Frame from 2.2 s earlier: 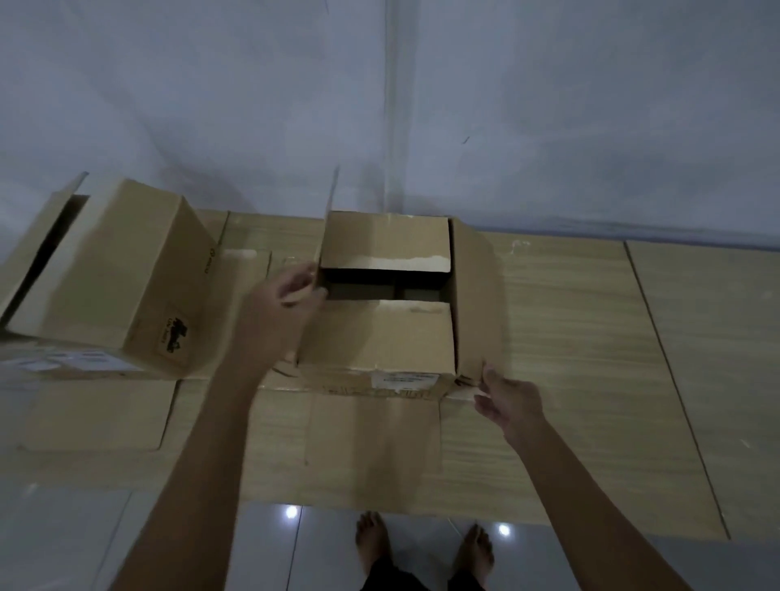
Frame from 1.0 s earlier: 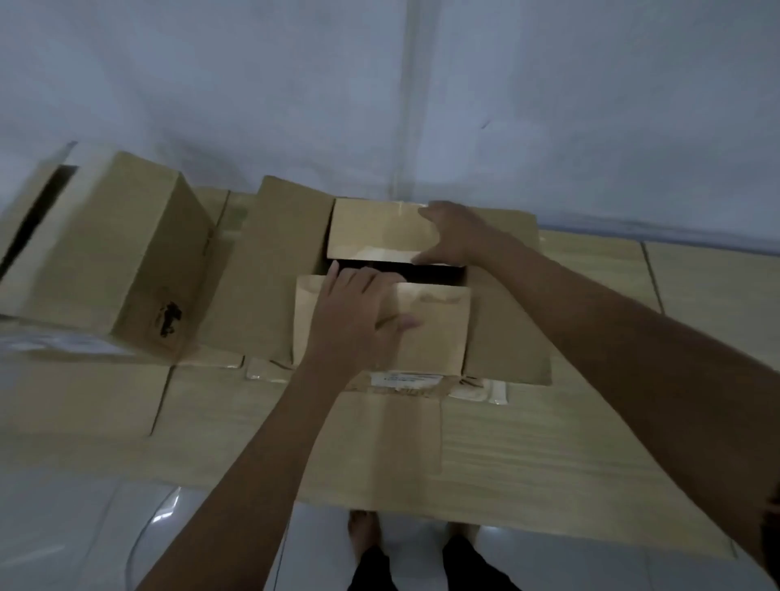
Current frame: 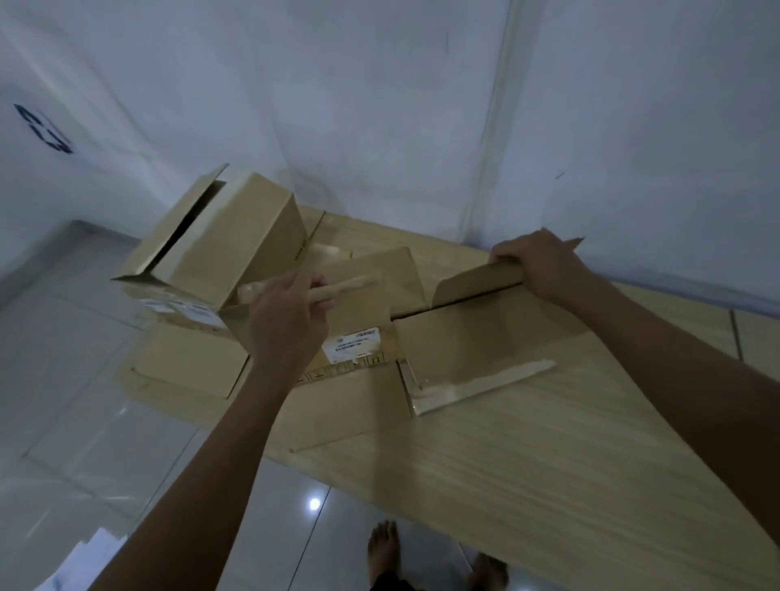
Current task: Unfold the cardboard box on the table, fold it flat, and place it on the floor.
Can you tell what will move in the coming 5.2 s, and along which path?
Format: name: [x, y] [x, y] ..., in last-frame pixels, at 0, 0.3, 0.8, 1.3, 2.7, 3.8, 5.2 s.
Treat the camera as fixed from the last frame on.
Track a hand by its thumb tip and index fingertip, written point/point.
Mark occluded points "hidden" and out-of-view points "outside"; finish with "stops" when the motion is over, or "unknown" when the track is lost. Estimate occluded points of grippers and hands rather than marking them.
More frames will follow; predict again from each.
cardboard box marked 112: [408, 329] [403, 330] [402, 330] [469, 345] [561, 395] [648, 404] outside
left hand: [328, 306]/[320, 293] [325, 288]/[308, 279] [337, 289]/[335, 269] [506, 442]/[523, 401] [536, 372]/[519, 345] [552, 344]/[546, 344] outside
right hand: [520, 270]/[492, 275] [531, 304]/[570, 309] [451, 286]/[483, 300] [533, 320]/[550, 302] [642, 441]/[652, 440] [762, 499]/[771, 493] outside

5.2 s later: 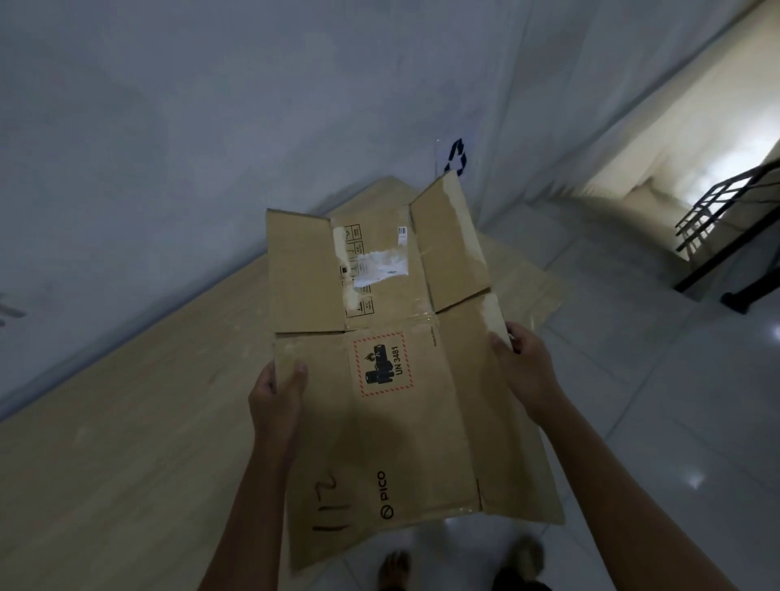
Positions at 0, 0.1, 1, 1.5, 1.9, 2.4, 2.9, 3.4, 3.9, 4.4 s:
cardboard box marked 112: [396, 359] [431, 335] [565, 211] [552, 202] [527, 254] [494, 293] [481, 287] [493, 253] stops
left hand: [301, 365]/[298, 356] [335, 343]/[336, 336] [493, 215]/[489, 217] [499, 213]/[488, 221] [490, 268]/[488, 277] [465, 315]/[467, 318] [462, 302]/[451, 314] [518, 263]/[502, 264] [609, 236]/[585, 240] [518, 356]/[488, 359]
right hand: [495, 334]/[489, 326] [524, 306]/[517, 298] [624, 163]/[619, 165] [586, 158]/[584, 160] [547, 220]/[545, 223] [520, 266]/[519, 270] [508, 263]/[511, 264] [541, 235]/[533, 230] [614, 203]/[590, 209] [538, 285]/[500, 285]

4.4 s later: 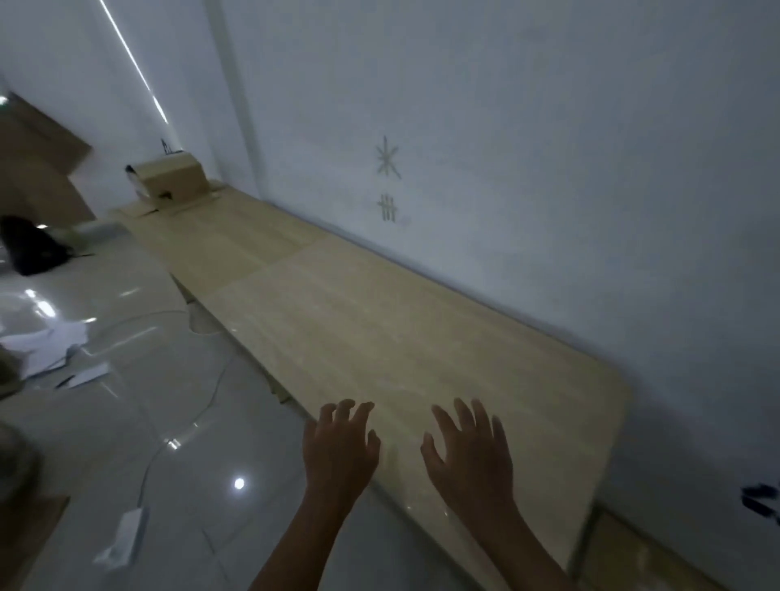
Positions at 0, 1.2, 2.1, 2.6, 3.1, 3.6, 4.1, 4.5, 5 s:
plain PICO cardboard box: [168, 180] [168, 180] [168, 180] [168, 180] [171, 182] [174, 181] [174, 183] [178, 184] [183, 190]
left hand: [374, 443]/[368, 415] [122, 217]/[122, 207] [111, 169]/[114, 164] [136, 164]/[140, 159] [146, 173]/[153, 171] [146, 179]/[157, 177] [130, 165]/[137, 158] [147, 169]/[155, 168] [158, 175]/[172, 177]
right hand: [429, 438]/[436, 420] [157, 211]/[166, 209] [129, 165]/[137, 165] [131, 166]/[154, 168] [143, 180]/[158, 173] [157, 174]/[163, 172] [167, 186]/[178, 205] [167, 185]/[181, 185] [179, 171]/[194, 164]

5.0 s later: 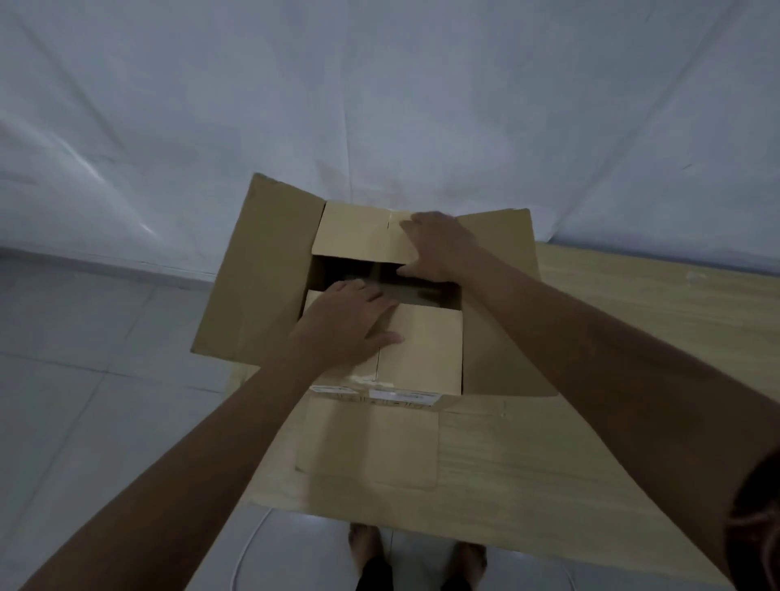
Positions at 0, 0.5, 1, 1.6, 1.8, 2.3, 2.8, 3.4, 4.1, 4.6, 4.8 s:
plain PICO cardboard box: [384, 305] [382, 310] [354, 303] [362, 304] [364, 302] [376, 320] [397, 329] [437, 350] [484, 392] [488, 386] [533, 389]
left hand: [402, 333]/[390, 299] [394, 338]/[384, 324] [269, 274]/[261, 267] [284, 270]/[276, 259] [296, 271]/[276, 248] [300, 292]/[285, 258] [377, 384]/[386, 341] [503, 418]/[474, 364] [457, 371]/[404, 328] [428, 328]/[417, 328] [463, 332]/[459, 334]
right hand: [400, 271]/[406, 222] [403, 227]/[381, 212] [485, 215]/[456, 223] [448, 320]/[463, 325] [426, 323]/[453, 313] [445, 309]/[468, 307] [403, 298]/[427, 268] [540, 345]/[523, 344] [576, 409]/[589, 408] [598, 417]/[601, 411] [667, 445]/[663, 439]

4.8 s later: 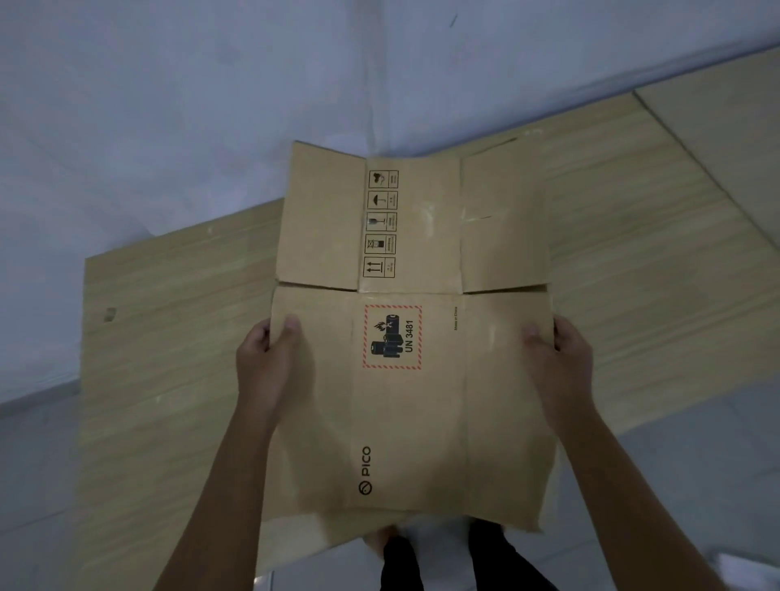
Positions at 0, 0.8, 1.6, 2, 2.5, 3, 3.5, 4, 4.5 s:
plain PICO cardboard box: [411, 331] outside outside outside outside outside outside outside outside
left hand: [290, 320]/[293, 322] [720, 188]/[703, 178] outside outside outside outside outside outside outside
right hand: [529, 329]/[525, 324] outside outside outside outside outside outside outside outside

